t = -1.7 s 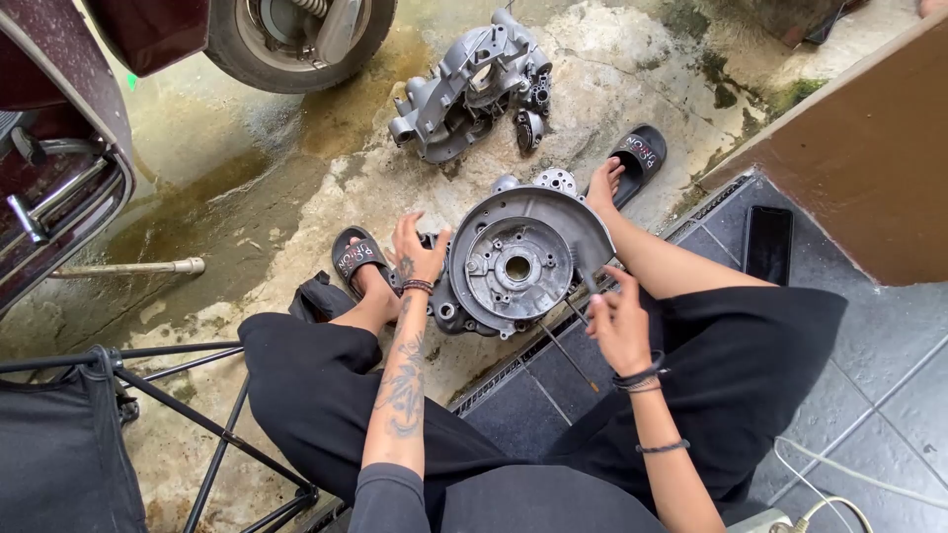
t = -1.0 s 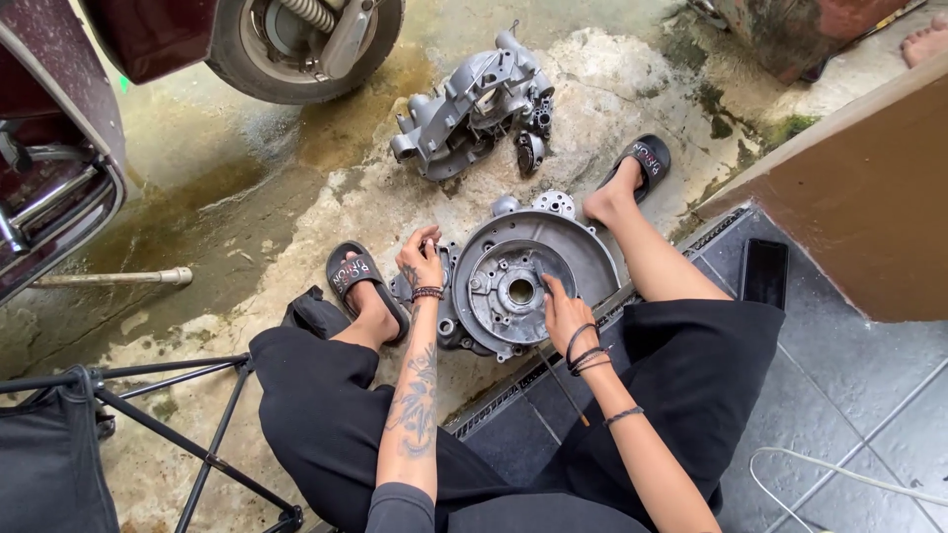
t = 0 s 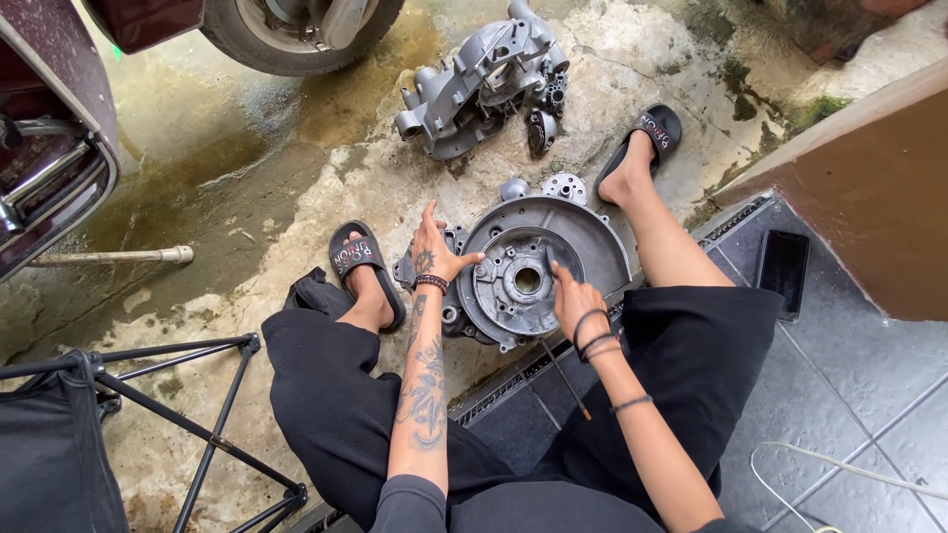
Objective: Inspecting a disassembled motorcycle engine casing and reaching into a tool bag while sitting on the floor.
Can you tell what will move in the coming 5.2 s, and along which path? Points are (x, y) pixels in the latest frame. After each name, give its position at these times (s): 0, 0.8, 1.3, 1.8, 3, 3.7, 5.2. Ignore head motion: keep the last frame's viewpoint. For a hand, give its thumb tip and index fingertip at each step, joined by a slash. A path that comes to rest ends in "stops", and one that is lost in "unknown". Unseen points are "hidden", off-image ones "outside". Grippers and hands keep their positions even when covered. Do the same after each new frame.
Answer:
small black wire brush: (561, 277) (559, 276) (557, 267) (560, 273) (518, 297) (507, 294) (515, 297)
right hand: (555, 284)/(549, 266) (554, 286)/(547, 269) (551, 273)/(544, 258) (556, 275)/(551, 260) (512, 303)/(505, 290) (499, 302)/(493, 292) (512, 309)/(512, 299)

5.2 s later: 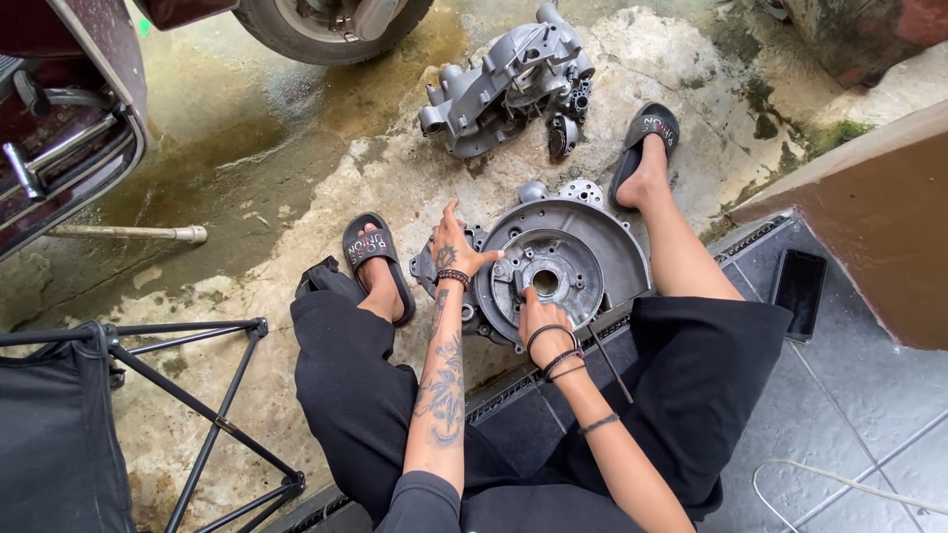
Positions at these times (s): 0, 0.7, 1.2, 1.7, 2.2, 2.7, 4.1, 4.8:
small black wire brush: (527, 298) (529, 289) (529, 286) (525, 287) (533, 310) (639, 334) (585, 357) (610, 353)
left hand: (500, 256)/(456, 203) (501, 256)/(455, 203) (485, 246)/(456, 207) (483, 250)/(456, 207) (485, 235)/(456, 207) (410, 242)/(395, 254) (444, 223)/(426, 237) (448, 222)/(402, 231)
right hand: (524, 309)/(524, 299) (520, 293)/(519, 286) (518, 288)/(516, 281) (513, 290)/(506, 277) (527, 314)/(518, 309) (624, 338)/(626, 341) (569, 355)/(571, 353) (609, 364)/(615, 337)

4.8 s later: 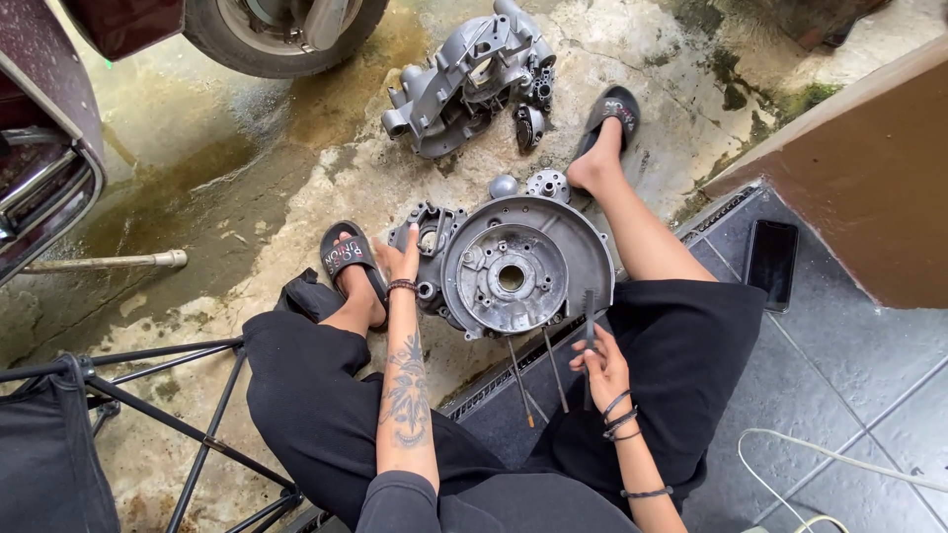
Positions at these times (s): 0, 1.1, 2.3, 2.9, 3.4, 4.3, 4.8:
small black wire brush: (590, 341) (579, 297) (590, 333) (596, 302) (606, 264) (450, 299) (444, 286)
left hand: (417, 225)/(375, 238) (549, 307)/(536, 228) (551, 307)/(536, 226) (551, 306)/(536, 227) (547, 302)/(537, 228) (462, 299)/(448, 266) (449, 289)/(444, 252)
right hand: (589, 351)/(593, 324) (588, 312)/(578, 325) (593, 354)/(580, 364) (594, 296)/(587, 287) (603, 267)/(598, 255) (544, 364)/(555, 342) (545, 361)/(534, 352)

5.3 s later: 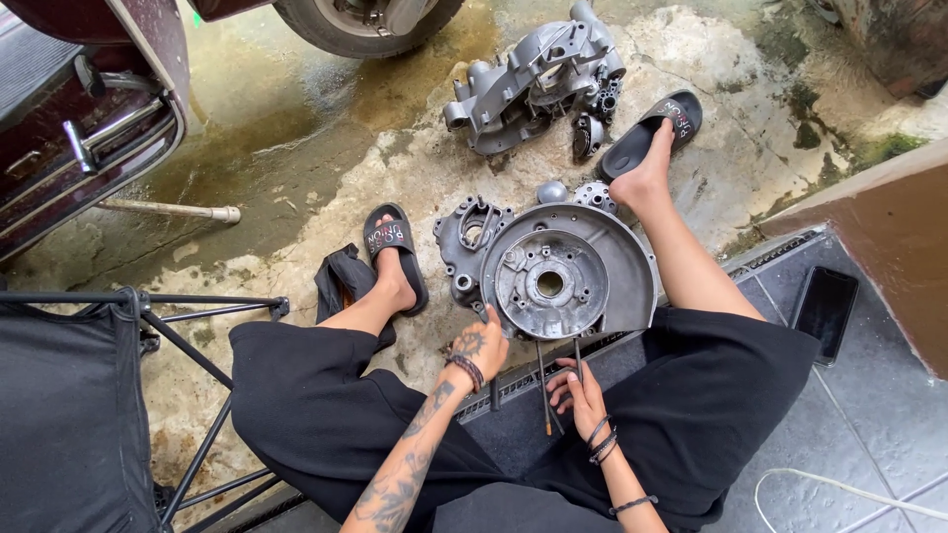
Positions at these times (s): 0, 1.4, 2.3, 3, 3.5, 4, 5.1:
small black wire brush: (489, 348) (540, 208) (485, 244) (501, 361) (548, 358) (566, 346) (591, 292)
left hand: (507, 338)/(485, 307) (553, 217)/(580, 218) (495, 256)/(504, 235) (498, 359)/(492, 318) (554, 343)/(557, 313) (580, 333)/(542, 292) (467, 260)/(453, 262)
right hand: (568, 372)/(556, 362) (564, 376)/(552, 367) (564, 375)/(552, 365) (566, 373)/(554, 365) (568, 373)/(558, 363) (605, 371)/(603, 357) (594, 308)/(584, 287)

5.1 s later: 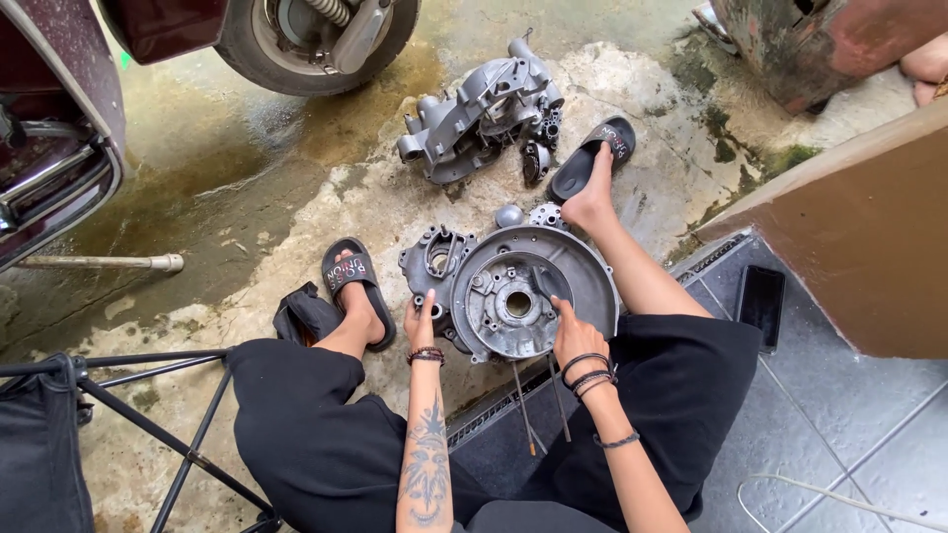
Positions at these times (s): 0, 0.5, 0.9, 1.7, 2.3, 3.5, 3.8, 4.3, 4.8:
small black wire brush: (557, 306) (548, 331) (548, 332) (549, 346) (392, 353) (440, 345) stops
left hand: (432, 286)/(417, 290) (427, 299)/(429, 301) (429, 298)/(431, 300) (403, 324)/(388, 322) (394, 341)/(389, 331) (444, 317)/(444, 304) (442, 330)/(443, 318) (440, 327)/(443, 314) (438, 322)/(442, 316)
right hand: (561, 321)/(550, 302) (561, 347)/(548, 324) (563, 352)/(549, 328) (562, 353)/(554, 334) (492, 361)/(485, 340) (532, 352)/(526, 344) stops

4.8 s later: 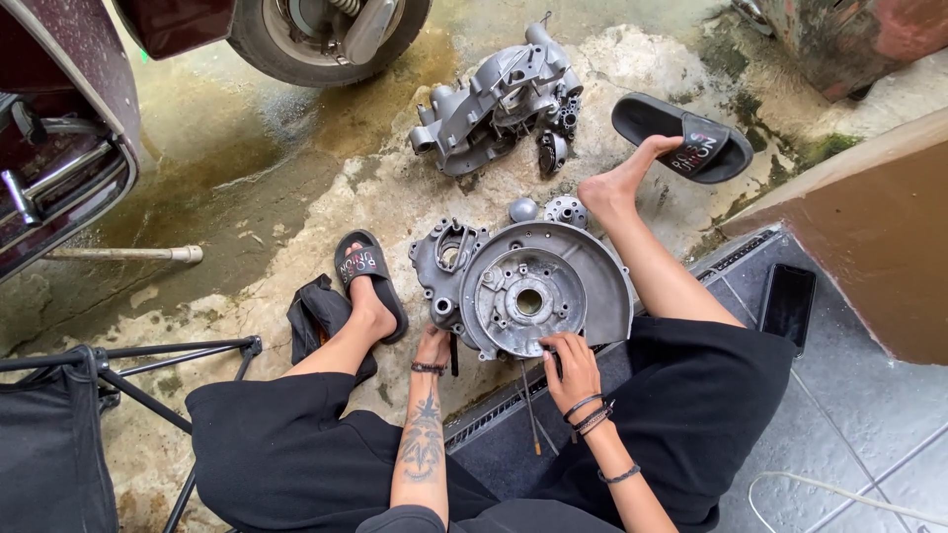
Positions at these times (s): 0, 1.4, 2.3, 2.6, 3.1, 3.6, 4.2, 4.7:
small black wire brush: (453, 342) (387, 300) (582, 316) (606, 362) (604, 332) (601, 327) (613, 357) (606, 352)
left hand: (452, 316)/(456, 309) (388, 279)/(381, 276) (578, 317)/(566, 270) (581, 299)/(550, 237) (577, 312)/(550, 245) stops
right hand: (546, 352)/(540, 344) (545, 350)/(542, 343) (584, 348)/(589, 321) (610, 381)/(609, 351) (605, 351)/(600, 323) (602, 346)/(599, 318) (607, 373)/(612, 341) (598, 364)/(598, 365)

